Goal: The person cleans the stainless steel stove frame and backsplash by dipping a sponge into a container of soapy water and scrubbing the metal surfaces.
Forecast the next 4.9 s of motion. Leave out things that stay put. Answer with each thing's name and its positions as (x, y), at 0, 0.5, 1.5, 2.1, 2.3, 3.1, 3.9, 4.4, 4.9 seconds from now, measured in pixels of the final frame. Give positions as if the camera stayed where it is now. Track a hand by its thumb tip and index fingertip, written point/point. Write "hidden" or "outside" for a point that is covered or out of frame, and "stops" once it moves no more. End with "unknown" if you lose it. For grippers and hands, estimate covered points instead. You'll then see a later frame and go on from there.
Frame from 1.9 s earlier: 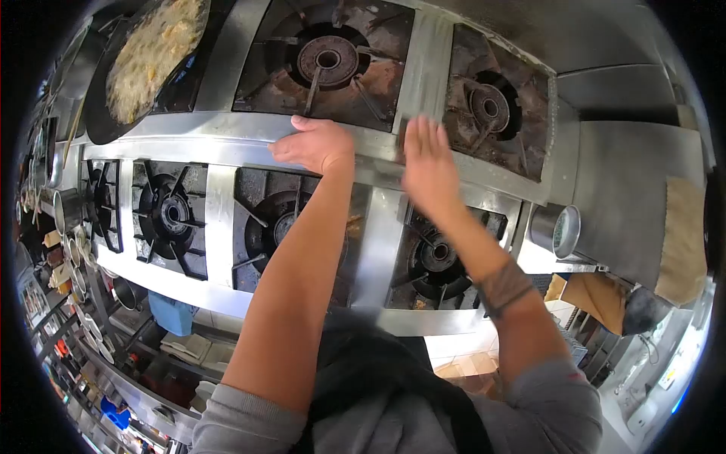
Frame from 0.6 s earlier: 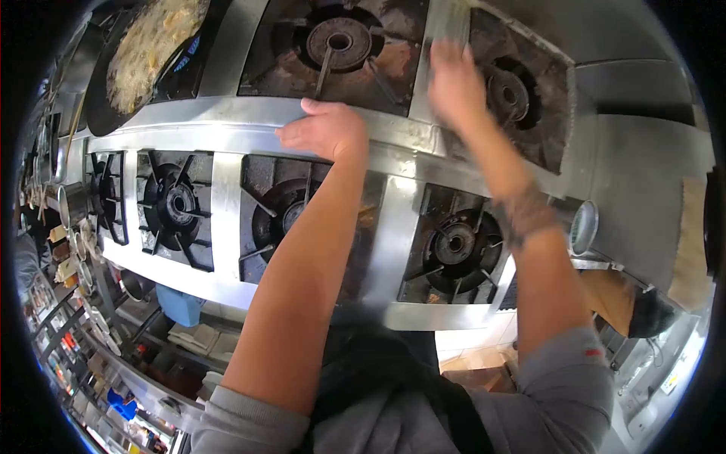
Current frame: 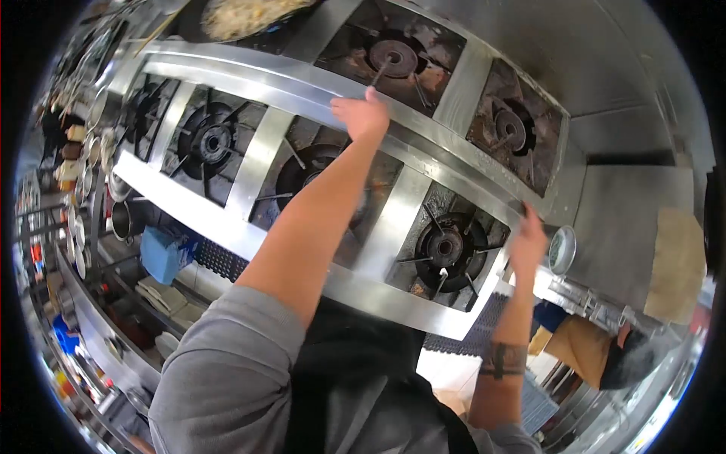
dark scouring sponge: (524, 209) (553, 240) (292, 78) (288, 75) (287, 74) (287, 83) (316, 76) (386, 116) (351, 106)
left hand: (365, 94)/(337, 102) (262, 271)/(254, 266) (228, 244)/(239, 252) (227, 244)/(238, 252) (228, 244)/(239, 252) (228, 244)/(238, 251) (229, 245)/(237, 251) (228, 245)/(236, 252) (230, 240)/(238, 246)
right hand: (522, 227)/(526, 201) (554, 246)/(554, 238) (300, 95)/(296, 80) (345, 106)/(344, 91) (299, 88)/(303, 67) (300, 88)/(292, 69) (315, 94)/(315, 75) (392, 137)/(385, 116) (368, 121)/(351, 103)

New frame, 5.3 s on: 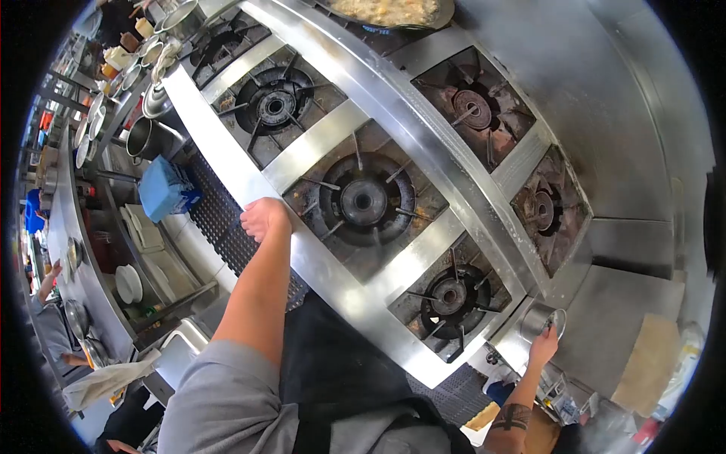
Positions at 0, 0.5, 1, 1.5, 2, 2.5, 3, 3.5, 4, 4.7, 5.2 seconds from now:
dark scouring sponge: (550, 326) (552, 320) (561, 336) (535, 304) (470, 200) (364, 70) (325, 38) (299, 25) stops
left hand: (247, 207)/(250, 217) (247, 207)/(249, 216) (248, 207)/(249, 216) (240, 284)/(240, 282) (168, 169)/(171, 167) (207, 116)/(212, 113) (204, 130)/(214, 126) (206, 116)/(210, 116) (202, 123)/(207, 127) (200, 125)/(209, 121) (201, 119)/(211, 118)
right hand: (549, 329)/(553, 323) (556, 319)/(558, 317) (572, 336)/(572, 332) (542, 303)/(548, 296) (472, 194)/(481, 193) (360, 56)/(373, 71) (321, 14)/(331, 49) outside/(303, 27) (330, 19)/(338, 58) (291, 5)/(307, 27) (336, 27)/(350, 50)

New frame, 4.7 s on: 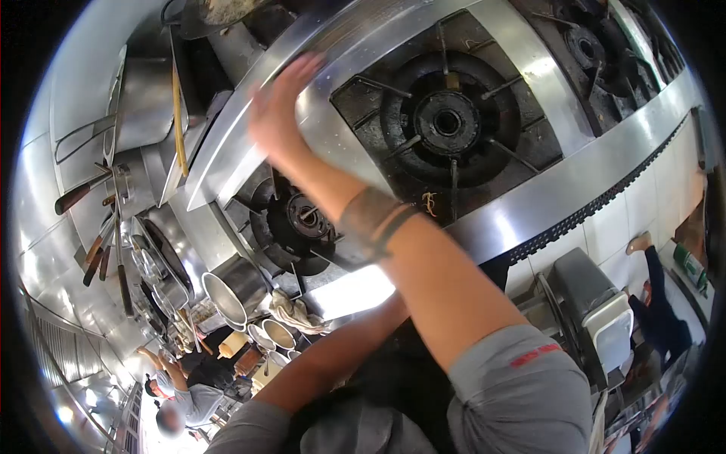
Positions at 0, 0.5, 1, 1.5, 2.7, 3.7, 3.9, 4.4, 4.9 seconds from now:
dark scouring sponge: (314, 59) (312, 59) (310, 59) (308, 59) hidden (316, 103) (396, 90) (431, 29) (324, 58)
left hand: (453, 259)/(449, 243) (453, 257)/(450, 238) (444, 253)/(448, 241) (448, 257)/(446, 237) (450, 252)/(448, 235) (432, 253)/(431, 242) (428, 256)/(427, 249) (407, 264)/(402, 261) (403, 265)/(400, 264)
right hand: (249, 87)/(308, 55) outside outside (276, 59)/(324, 36) (293, 26)/(364, 13) (326, 97)/(328, 82) (400, 78)/(391, 73) (458, 16)/(411, 19) (357, 34)/(316, 60)

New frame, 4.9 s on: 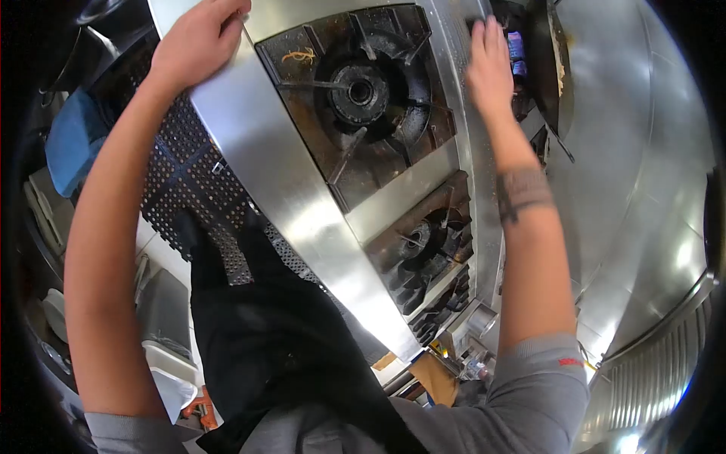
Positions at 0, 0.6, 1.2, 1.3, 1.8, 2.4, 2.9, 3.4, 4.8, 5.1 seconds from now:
dark scouring sponge: (476, 27) (470, 17) (489, 87) (484, 63) (476, 14) (469, 10) (476, 20) (477, 28) (459, 72) (436, 4)
left hand: (241, 16)/(240, 13) (233, 16)/(236, 10) (231, 13)/(234, 5) (232, 13)/(235, 6) (233, 12)/(237, 6) (235, 12)/(238, 8) (232, 12)/(236, 6) (234, 10)/(234, 7) (223, 8)/(224, 6) (225, 9)/(226, 7)
right hand: (480, 56)/(482, 23) (480, 53)/(474, 13) (486, 95)/(490, 74) (485, 76)/(490, 58) (475, 21)/(480, 24) (476, 13)/(479, 7) (477, 26)/(481, 24) (482, 35)/(488, 35) (473, 91)/(458, 62) (457, 18)/outside

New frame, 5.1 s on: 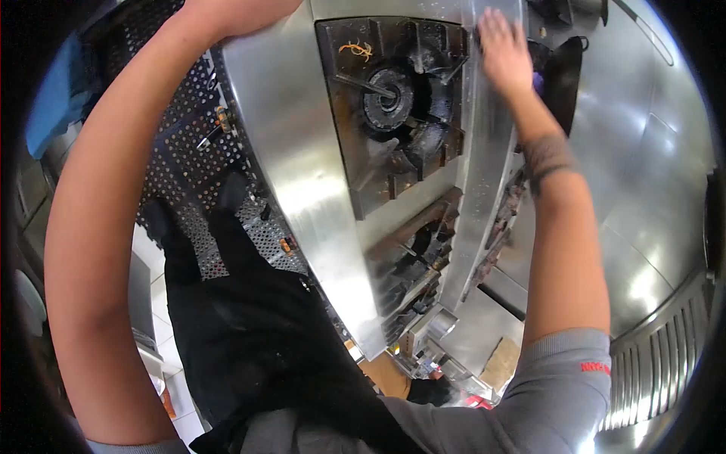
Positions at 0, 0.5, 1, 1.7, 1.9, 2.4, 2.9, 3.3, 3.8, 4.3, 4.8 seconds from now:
dark scouring sponge: (481, 32) (484, 40) (487, 48) (489, 177) (455, 171) (406, 303) (459, 331) (458, 323) (451, 285) (464, 249) (482, 187)
left hand: outside outside outside outside outside (246, 158)/(219, 137) (360, 245)/(311, 245) (367, 248)/(317, 247) (360, 252)/(319, 253) (364, 252)/(323, 249) (366, 250)/(326, 247)
right hand: (496, 51)/(484, 20) (497, 90)/(489, 58) (502, 67)/(495, 34) (488, 192)/(488, 182) (446, 184)/(450, 179) (417, 308)/(412, 301) (458, 334)/(462, 332) (457, 325)/(457, 319) (451, 296)/(449, 285) (471, 235)/(470, 219) (482, 205)/(477, 189)

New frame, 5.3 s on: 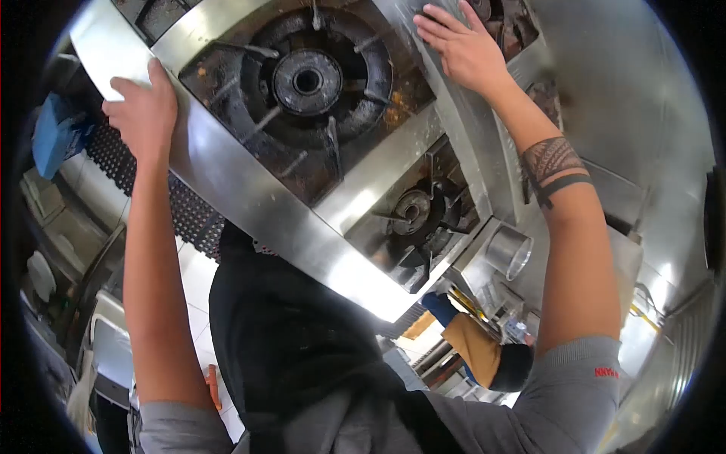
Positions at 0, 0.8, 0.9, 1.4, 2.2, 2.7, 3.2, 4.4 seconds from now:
dark scouring sponge: (429, 23) (499, 211) (500, 208) (503, 191) hidden hidden hidden hidden
left hand: (159, 60)/(116, 84) (215, 127)/(164, 157) (216, 135)/(170, 151) (221, 127)/(160, 153) (212, 131)/(154, 152) (210, 130)/(152, 151) (208, 126)/(154, 144) (216, 119)/(157, 130)
right hand: (448, 47)/(421, 24) (512, 225)/(499, 212) (506, 207)/(493, 196) (509, 212)/(503, 202) (496, 109)/(497, 77) (505, 148)/(507, 119) (511, 173)/(516, 146) outside

